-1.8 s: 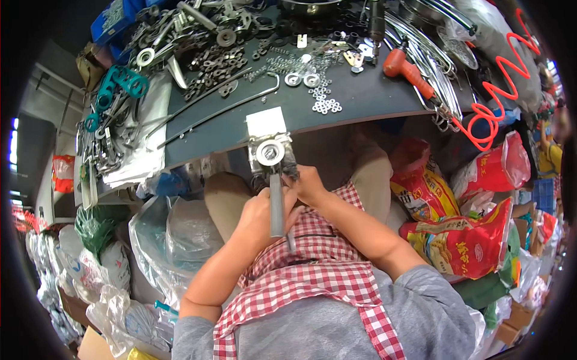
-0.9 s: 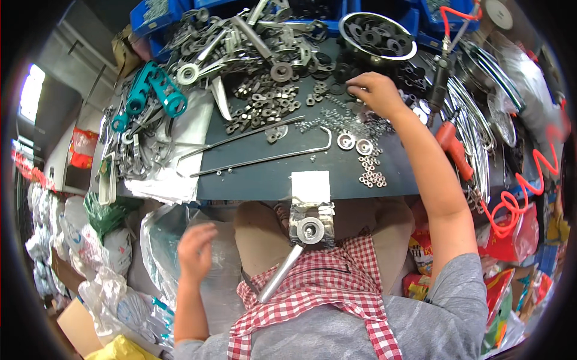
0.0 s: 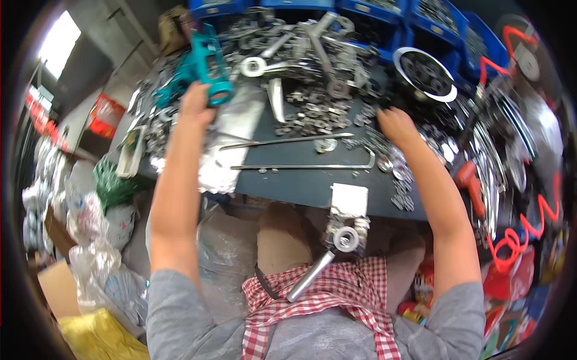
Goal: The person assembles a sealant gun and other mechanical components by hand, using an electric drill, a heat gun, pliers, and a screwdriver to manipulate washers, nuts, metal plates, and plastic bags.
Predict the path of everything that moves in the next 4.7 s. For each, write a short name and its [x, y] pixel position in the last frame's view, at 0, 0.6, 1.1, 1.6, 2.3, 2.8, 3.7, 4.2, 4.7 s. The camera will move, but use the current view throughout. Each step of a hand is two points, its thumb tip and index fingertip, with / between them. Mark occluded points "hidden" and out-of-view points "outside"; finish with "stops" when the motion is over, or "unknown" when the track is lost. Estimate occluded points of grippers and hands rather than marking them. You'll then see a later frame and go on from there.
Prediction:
teal sealant gun barrel frame: [211, 65] [291, 165] [290, 189] [325, 187] [296, 167] [291, 198] [338, 160] [287, 164] [290, 177]
black flat ring washer: hidden [378, 207] [347, 238] [347, 238] hidden hidden hidden hidden hidden
black round threaded cap: hidden hidden hidden hidden hidden hidden [350, 228] [336, 229] [339, 229]
left hand: [211, 85]/[214, 77] [270, 219]/[284, 178] [287, 244]/[287, 199] [342, 245]/[323, 181] [344, 252]/[335, 204] [343, 253]/[335, 209] [344, 247]/[341, 216] [327, 244]/[324, 211] [336, 249]/[333, 207]
right hand: [382, 120]/[383, 117] [393, 207]/[389, 190] [348, 254]/[357, 233] [336, 247]/[351, 218] [333, 244]/[353, 218] [439, 149]/[440, 138] [349, 239]/[356, 232] [352, 251]/[347, 241] [353, 253]/[346, 241]

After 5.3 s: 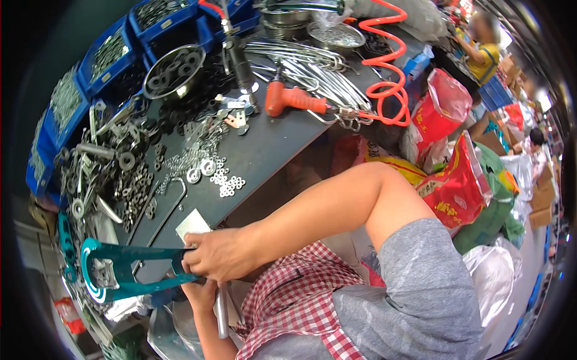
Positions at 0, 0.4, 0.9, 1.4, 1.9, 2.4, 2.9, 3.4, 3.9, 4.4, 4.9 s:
teal sealant gun barrel frame: [133, 270] [136, 263] [142, 225] [144, 234] [141, 239] [144, 235] [143, 236] [142, 241] [149, 234] [156, 221] [160, 221]
right hand: [222, 282]/[215, 271] [221, 277]/[212, 268] [231, 276]/[204, 262] [231, 274]/[204, 260] [227, 270]/[206, 262] [216, 258]/[201, 257] [228, 267]/[213, 268] [218, 255]/[201, 252] [228, 259]/[204, 265] [218, 262]/[200, 256] [220, 249]/[209, 251]

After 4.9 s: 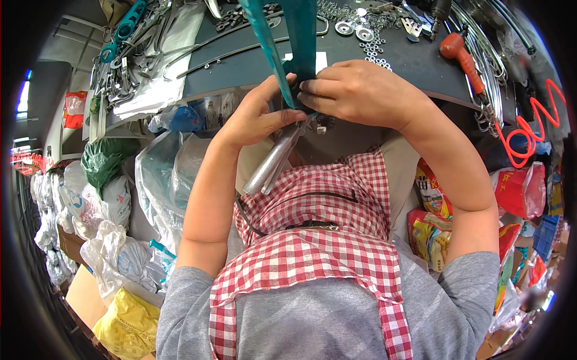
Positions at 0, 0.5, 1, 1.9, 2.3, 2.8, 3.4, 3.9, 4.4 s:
teal sealant gun barrel frame: [284, 31] [267, 20] [225, 54] [263, 15] [294, 16] [289, 10] [259, 13] outside outside
orange pistol-grip power driver: [460, 54] [460, 54] [461, 52] [499, 88] [411, 57] [358, 44] [319, 21] [312, 26] [313, 27]
left hand: [300, 118]/[292, 78] [298, 120]/[290, 81] [296, 117]/[285, 82] [309, 110]/[296, 82] [314, 112]/[300, 78] [314, 114]/[301, 81] [309, 121]/[285, 74] [185, 34]/outside [189, 34]/outside
right hand: [332, 101]/[318, 94] [332, 117]/[312, 105] [446, 64]/[456, 52] [501, 121]/[490, 109] [431, 111]/[418, 73] [402, 90]/[386, 57] [356, 73]/[395, 74] [358, 82]/[411, 95] [362, 79]/[415, 88]

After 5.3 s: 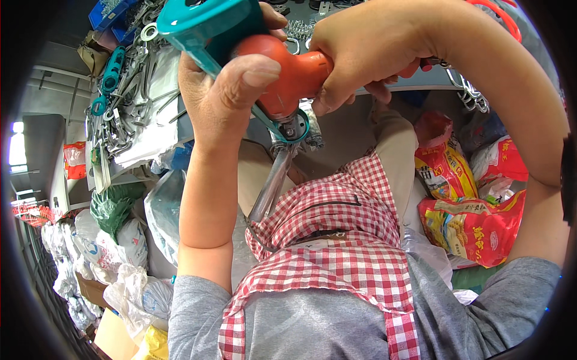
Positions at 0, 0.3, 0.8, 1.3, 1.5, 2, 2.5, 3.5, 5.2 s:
teal sealant gun barrel frame: [230, 49] [232, 48] [227, 79] [223, 84] [232, 78] [242, 61] [236, 61] [237, 81] [109, 173]
silver sealant gun handle and rod assembly: [285, 156] [285, 156] [285, 156] [285, 156] [285, 156] [288, 160] [302, 159] [327, 183] [234, 204]
black round threaded cap: [291, 130] [291, 130] [291, 130] [291, 130] [291, 130] [291, 130] [291, 130] [310, 143] hidden
orange pistol-grip power driver: [284, 76] [283, 73] [412, 36] [433, 36] [440, 36] stops
left hand: [245, 69]/outside [263, 80]/outside [289, 113]/[272, 68] [288, 116]/[271, 75] [290, 122]/[271, 62] [295, 92]/[278, 54] [286, 112]/[283, 64] [288, 120]/[272, 72] [80, 191]/[83, 149]
right hand: [339, 108]/[374, 96] [322, 114]/[346, 90] [439, 61]/[430, 42] [432, 47]/[443, 36] [412, 56]/[420, 46] [257, 233]/[253, 216] [319, 250]/[343, 230] [274, 250]/[297, 238] [385, 191]/[381, 202]

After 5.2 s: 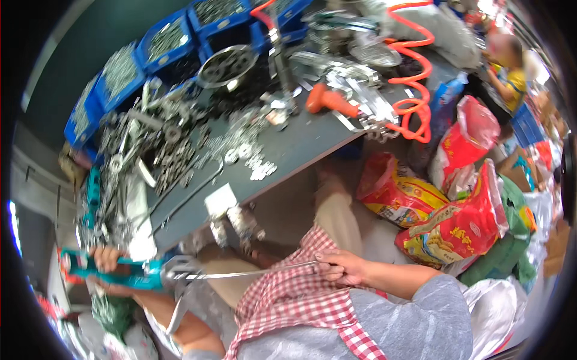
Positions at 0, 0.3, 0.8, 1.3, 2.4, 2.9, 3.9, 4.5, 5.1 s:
teal sealant gun barrel frame: [113, 270] [155, 254] [176, 220] [180, 201] [185, 201] [185, 192] [190, 191] stops
silver sealant gun handle and rod assembly: [183, 277] [239, 267] [214, 239] [212, 242] [217, 243] [218, 242] [219, 254] stops
black inline pneumatic screwdriver: [281, 67] [281, 67] [281, 67] [281, 67] [285, 72] [276, 61] [117, 123] [113, 133] [109, 139]
silver round plunger disc: hidden hidden hidden hidden [181, 199] [181, 187] [183, 164] [184, 173] [187, 173]
left hand: [93, 279]/[91, 251] [128, 261]/[139, 235] [210, 222]/[199, 201] [214, 215]/[199, 191] [213, 215]/[202, 195] [209, 204]/[202, 185] [212, 203]/[206, 183] [211, 201]/[197, 184] [207, 197]/[198, 202]
right hand: [324, 251]/[321, 261] [275, 257]/[273, 264] [263, 158]/[262, 148] [250, 154]/[243, 143] [275, 58]/[281, 51] [257, 42]/[257, 46] [41, 115]/[43, 92] [45, 130]/[42, 102] [40, 142]/[35, 111]

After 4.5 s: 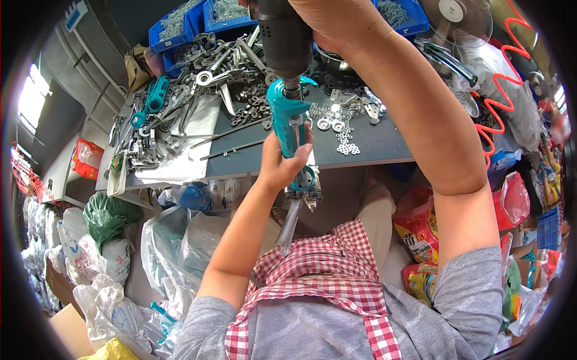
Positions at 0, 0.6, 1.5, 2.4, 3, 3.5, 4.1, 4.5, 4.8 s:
teal sealant gun barrel frame: [290, 130] [292, 128] [290, 129] [275, 130] [252, 167] [145, 245] [155, 202] [359, 164] [337, 179]
silver sealant gun handle and rod assembly: [296, 202] [296, 200] [300, 202] [309, 190] [312, 206] [237, 232] [267, 175] hidden hidden
black round threaded cap: [303, 179] [304, 178] [305, 181] [312, 170] [315, 186] hidden hidden hidden hidden
black inline pneumatic screwdriver: [286, 36] [283, 37] [373, 51] [398, 100] [409, 106] [392, 85] [392, 85] hidden hidden
silver round plunger disc: [295, 113] [298, 115] [290, 112] [270, 123] [246, 161] [93, 251] hidden hidden hidden
left hand: [310, 149]/[301, 129] [308, 145]/[293, 145] [311, 146]/[308, 130] [307, 153]/[301, 135] [296, 183]/[295, 154] [115, 263]/[113, 236] [136, 210]/[142, 187] [125, 159]/[117, 159] [123, 162]/[121, 164]
right hand: outside outside outside [387, 86]/[400, 72] [409, 97]/[421, 91] [291, 227]/[286, 180] [278, 180]/[275, 173] [381, 119]/[355, 113] [362, 135]/[338, 130]

